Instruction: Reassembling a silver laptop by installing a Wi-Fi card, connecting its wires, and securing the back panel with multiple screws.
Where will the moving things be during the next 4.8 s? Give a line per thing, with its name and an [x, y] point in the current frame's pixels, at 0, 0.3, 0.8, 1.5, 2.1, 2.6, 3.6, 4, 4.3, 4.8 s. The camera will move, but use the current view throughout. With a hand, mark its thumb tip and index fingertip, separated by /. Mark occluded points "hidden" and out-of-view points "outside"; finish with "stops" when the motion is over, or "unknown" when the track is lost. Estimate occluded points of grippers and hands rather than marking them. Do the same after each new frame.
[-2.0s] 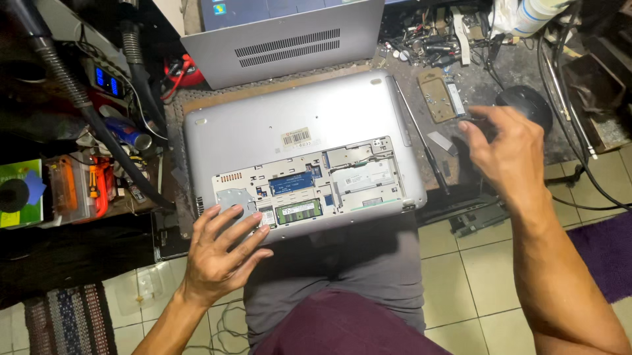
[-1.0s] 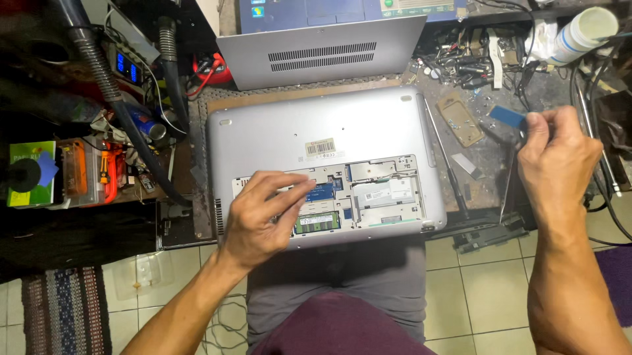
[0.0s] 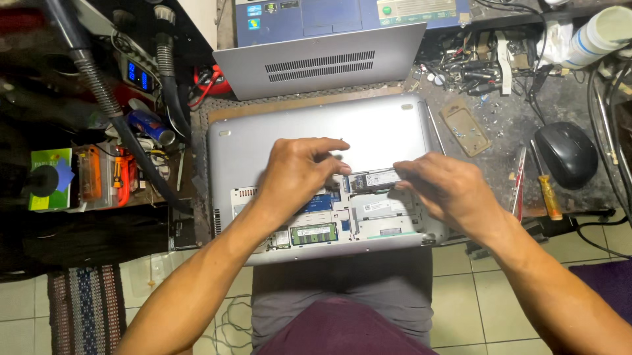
long black-handled screwdriver: [437, 136] [437, 136] [437, 136] [437, 136] [437, 136] [437, 136] outside [607, 200] outside outside
left hand: [346, 172]/[350, 154] [329, 185]/[329, 160] [331, 185]/[329, 158] [360, 200]/[364, 185] [370, 203]/[383, 190] [382, 207]/[392, 183] [387, 209]/[391, 181] [385, 198]/[391, 183] [381, 199]/[396, 179] [387, 203]/[399, 178]
right hand: [403, 179]/[395, 168] [392, 186]/[389, 176] [387, 185]/[385, 175] [385, 184]/[381, 177] [408, 219]/[385, 179] [518, 225]/[526, 220] outside [513, 193]/[509, 194] [558, 187]/[557, 186] [573, 167]/[576, 162]

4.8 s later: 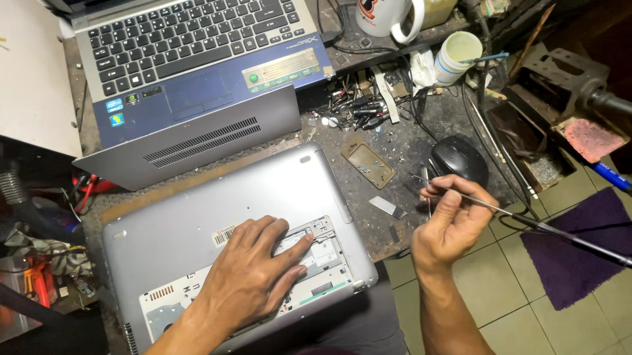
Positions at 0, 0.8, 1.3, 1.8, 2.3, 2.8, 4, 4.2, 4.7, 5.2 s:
long black-handled screwdriver: [523, 220] [489, 185] [514, 192] [484, 187] [529, 219] [492, 235] [390, 252] [372, 244] [350, 248] [338, 217]
left hand: [303, 267]/[307, 239] [298, 269]/[301, 240] [314, 226]/[322, 216] [405, 216]/[409, 193] [400, 182]/[398, 180] [387, 185]/[387, 176] [297, 272]/[300, 250] [296, 268]/[300, 247] [291, 276]/[296, 251] [313, 236]/[315, 229]
right hand: [456, 192]/[458, 185] [440, 169]/[437, 165] [460, 173]/[459, 167] [480, 183]/[472, 174] [499, 194]/[501, 192] [479, 210]/[487, 210] [333, 240]/[333, 236] [322, 238]/[322, 232] [310, 239]/[306, 243] [324, 219]/[328, 231]

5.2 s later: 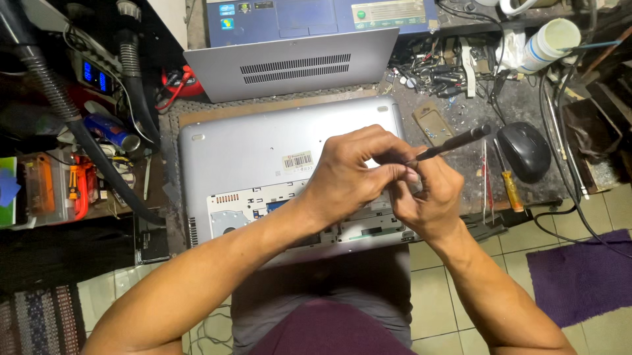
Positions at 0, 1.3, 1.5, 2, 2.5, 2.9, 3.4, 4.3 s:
long black-handled screwdriver: [434, 152] [410, 164] [413, 146] [574, 185] [578, 167] [570, 179] [559, 207] [464, 239]
left hand: [408, 164]/[416, 155] [376, 171]/[402, 173] [365, 172]/[392, 171] [368, 158]/[380, 149] [388, 158]/[398, 152] [435, 160]/[435, 156] [410, 176]/[407, 168] [370, 180]/[377, 167]
right hand: [399, 163]/[401, 175] [430, 159]/[425, 128] [393, 145]/[434, 108] [505, 156]/[498, 155] [497, 143]/[496, 142] [492, 160]/[496, 159] [467, 179]/[467, 179] [412, 224]/[406, 224]

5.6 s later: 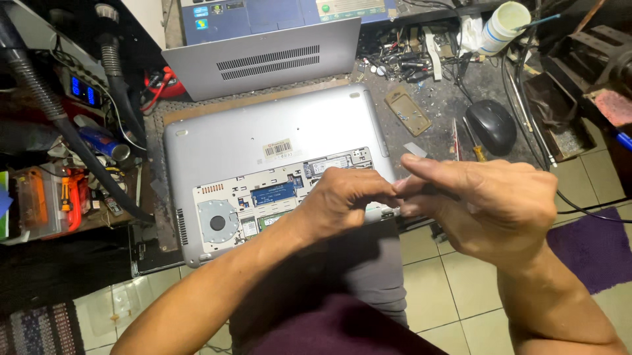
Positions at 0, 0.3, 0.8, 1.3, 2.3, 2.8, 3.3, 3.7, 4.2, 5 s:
long black-handled screwdriver: [420, 189] [413, 191] [414, 194] [518, 143] [516, 136] [498, 172] [472, 176] [454, 186] [392, 216] [352, 205]
left hand: [357, 210]/[399, 202] [383, 215]/[385, 197] [384, 207]/[389, 196] [344, 171]/[354, 164] [393, 145]/[392, 138] [362, 173]/[363, 163] [351, 185]/[351, 177] [339, 194]/[342, 168] [297, 186]/[305, 175] [336, 208]/[347, 212]
right hand: [395, 194]/[413, 164] [433, 192]/[422, 160] [405, 187]/[428, 150] [465, 130]/[459, 133] [458, 129]/[457, 130] [423, 159]/[423, 162] [395, 167]/[394, 172] [380, 179]/[381, 182] [347, 209]/[339, 210] [332, 245]/[353, 165]

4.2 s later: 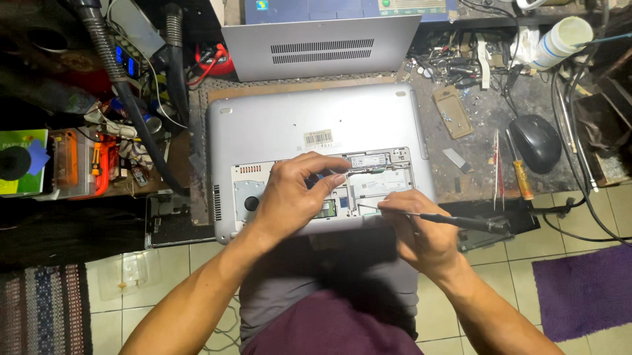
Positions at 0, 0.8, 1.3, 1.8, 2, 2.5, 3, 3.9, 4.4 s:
long black-handled screwdriver: [434, 218] [399, 202] [384, 204] [460, 199] [594, 177] [564, 150] [572, 149] [577, 146] [570, 145]
left hand: [342, 176]/[351, 166] [380, 202]/[393, 208] [374, 207]/[385, 204] [366, 200]/[374, 194] [356, 185]/[364, 181] [359, 166]/[366, 163] [345, 124]/[350, 120] [472, 139]/[475, 124] [369, 117]/[362, 118]
right hand: [387, 205]/[379, 206] [375, 238]/[408, 161] [384, 201]/[383, 181] [418, 190]/[409, 192] [536, 150]/[516, 152] [518, 134]/[511, 137] [527, 130]/[521, 133] [538, 130]/[535, 130] [564, 178]/[564, 175]

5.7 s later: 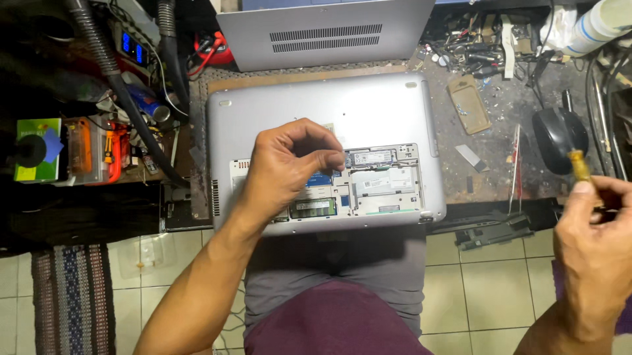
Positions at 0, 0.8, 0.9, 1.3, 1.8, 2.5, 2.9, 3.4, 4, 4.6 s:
yellow-handled screwdriver: [583, 176] [505, 216] [504, 219] [535, 229] [512, 236] [503, 229] [503, 226] [498, 230] [478, 217] [476, 212]
left hand: [347, 157]/[339, 151] [419, 191]/[412, 187] [422, 186]/[416, 184] [451, 195]/[445, 194] [436, 209]/[436, 188] [433, 209]/[438, 195] [431, 210]/[438, 196] [439, 213]/[448, 203] [439, 217]/[471, 214] [450, 218]/[478, 203]
right hand: [588, 186]/[592, 184] [503, 206]/[553, 208] [505, 211]/[554, 218] [537, 230]/[596, 224] [510, 235]/[559, 216] [502, 228]/[547, 208] [505, 226]/[547, 204] [489, 224]/[524, 205] [487, 225]/[506, 213] [491, 218]/[523, 224]

